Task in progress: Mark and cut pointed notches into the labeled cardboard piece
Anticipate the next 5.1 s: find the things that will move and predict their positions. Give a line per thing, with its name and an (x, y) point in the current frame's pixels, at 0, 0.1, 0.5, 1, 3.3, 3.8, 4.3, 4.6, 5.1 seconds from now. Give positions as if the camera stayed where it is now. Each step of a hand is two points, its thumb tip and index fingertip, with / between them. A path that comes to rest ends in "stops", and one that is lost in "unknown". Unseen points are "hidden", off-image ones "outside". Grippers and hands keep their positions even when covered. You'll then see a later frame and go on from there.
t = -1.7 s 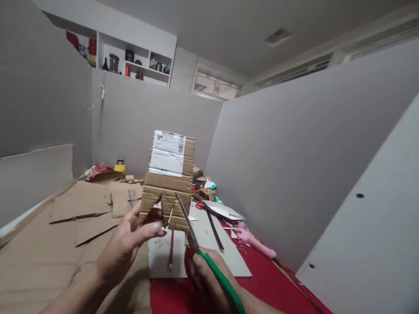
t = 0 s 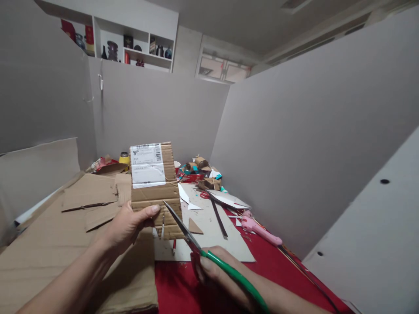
cardboard piece with white shipping label: (155, 186) (155, 185) (150, 183) (155, 187) (174, 199) (176, 204) (175, 197) (171, 194) (158, 191)
large scissors with green and orange handles: (194, 244) (195, 245) (196, 248) (199, 251) (212, 273) (215, 268) (217, 264) (221, 256) (218, 222)
left hand: (162, 206)/(162, 189) (161, 206)/(161, 189) (158, 202)/(159, 186) (158, 207)/(162, 192) (156, 239)/(160, 237) (155, 244)/(159, 241) (161, 235)/(165, 229) (162, 227)/(164, 222) (158, 214)/(160, 207)
right hand: (206, 261)/(210, 282) (206, 260)/(211, 281) (208, 259)/(214, 283) (212, 259)/(215, 297) (230, 278)/outside unknown

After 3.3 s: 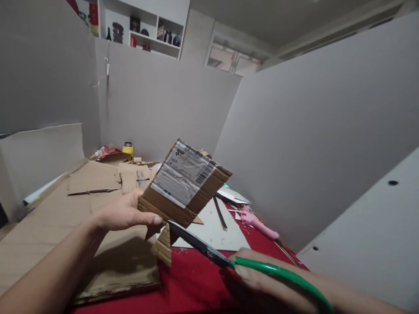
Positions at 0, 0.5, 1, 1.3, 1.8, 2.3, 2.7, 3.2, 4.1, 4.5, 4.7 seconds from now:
cardboard piece with white shipping label: (181, 188) (183, 192) (182, 185) (178, 183) (164, 179) (163, 183) (164, 178) (165, 182) (165, 183) (169, 187) (171, 191)
large scissors with green and orange handles: (216, 256) (218, 253) (219, 250) (223, 243) (221, 212) (211, 205) (212, 207) (213, 203) (219, 204) (218, 207) (219, 209)
left hand: (163, 223)/(166, 222) (162, 228)/(165, 226) (167, 220)/(171, 215) (169, 213)/(169, 209) (164, 201)/(165, 194) (164, 202)/(164, 200) (164, 199)/(168, 193) (168, 202)/(171, 198) (169, 205)/(171, 200) (169, 210)/(171, 202) (168, 211)/(172, 203)

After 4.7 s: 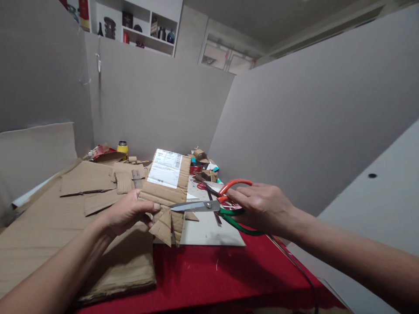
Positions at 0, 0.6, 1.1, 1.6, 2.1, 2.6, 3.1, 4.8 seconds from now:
cardboard piece with white shipping label: (165, 189) (168, 191) (154, 171) (153, 169) (149, 168) (148, 169) (154, 170) (159, 177)
large scissors with green and orange handles: (213, 206) (212, 212) (218, 202) (209, 221) (197, 214) (191, 209) (193, 207) hidden
left hand: (163, 209)/(166, 201) (162, 212)/(165, 203) (159, 192)/(160, 185) (159, 192)/(160, 183) (158, 189)/(158, 180) (162, 186)/(160, 179) (165, 187)/(162, 183) (159, 198)/(165, 186)
right hand: (232, 199)/(229, 200) (229, 211)/(225, 210) (223, 217)/(228, 211) (219, 247)/(239, 248) (204, 227)/(215, 242) (198, 215)/(205, 236) (201, 217)/(214, 225) unknown

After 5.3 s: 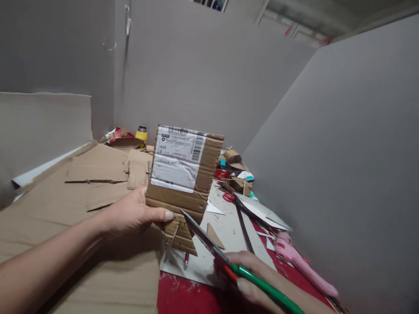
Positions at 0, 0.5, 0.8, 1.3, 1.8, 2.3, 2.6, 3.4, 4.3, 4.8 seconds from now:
cardboard piece with white shipping label: (182, 184) (185, 188) (186, 191) (183, 185) (159, 166) (159, 169) (154, 166) (150, 165) (134, 148) (145, 153)
large scissors with green and orange handles: (217, 254) (220, 259) (221, 262) (220, 250) (240, 204) (232, 198) (234, 195) (229, 194) (256, 201) (223, 204)
triangular cardboard offcut: hidden hidden hidden hidden hidden (184, 213) (185, 207) (183, 208) (193, 226) (167, 260)
left hand: (177, 219)/(185, 209) (174, 223)/(184, 212) (174, 226)/(182, 216) (179, 220)/(181, 212) (171, 195)/(167, 185) (176, 196)/(175, 185) (173, 193)/(171, 183) (172, 191)/(168, 180) (148, 165)/(147, 163) (158, 177)/(156, 172)

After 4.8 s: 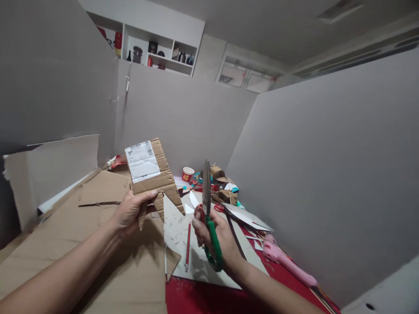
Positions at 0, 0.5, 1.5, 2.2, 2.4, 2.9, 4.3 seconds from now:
cardboard piece with white shipping label: (151, 176) (188, 221) (168, 209) (180, 237) (182, 256) (169, 255) hidden
large scissors with green and orange handles: (207, 208) (233, 193) (208, 222) (211, 220) stops
left hand: (161, 192)/(159, 189) (189, 238)/(196, 232) (169, 208)/(168, 202) (181, 224)/(184, 223) (179, 221)/(182, 219) (176, 221)/(176, 222) unknown
right hand: (190, 219)/(197, 222) (202, 208)/(203, 199) (220, 234)/(222, 234) (194, 224)/(192, 235) (193, 232)/(194, 243) (226, 214)/(218, 207) (197, 243)/(197, 249)

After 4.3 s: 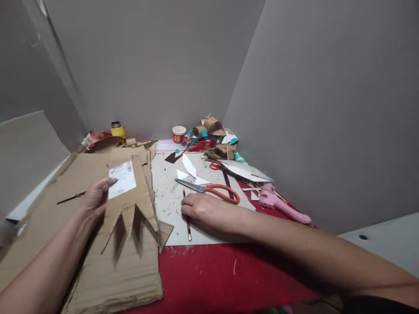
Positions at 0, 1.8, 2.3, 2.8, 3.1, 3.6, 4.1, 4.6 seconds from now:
cardboard piece with white shipping label: hidden (190, 230) (187, 221) (187, 221) (187, 221) (187, 221) (187, 221) (188, 217)
large scissors with green and orange handles: (200, 188) (200, 188) (198, 187) (200, 189) (201, 189) (213, 180) (209, 173) (209, 173)
red pencil: (187, 215) (213, 206) (207, 203) (210, 195) (213, 196) (230, 186) (224, 204) (234, 180)
clear plastic ruler: (139, 175) (139, 175) (136, 165) (132, 168) (130, 169) (152, 188) (195, 197) (219, 194)
right hand: (187, 215)/(188, 219) (197, 211)/(204, 212) (208, 201)/(196, 189) (210, 194)/(206, 189) (216, 199)/(207, 189) (226, 189)/(221, 179) (202, 202)/(201, 209) (213, 179)/(219, 183)

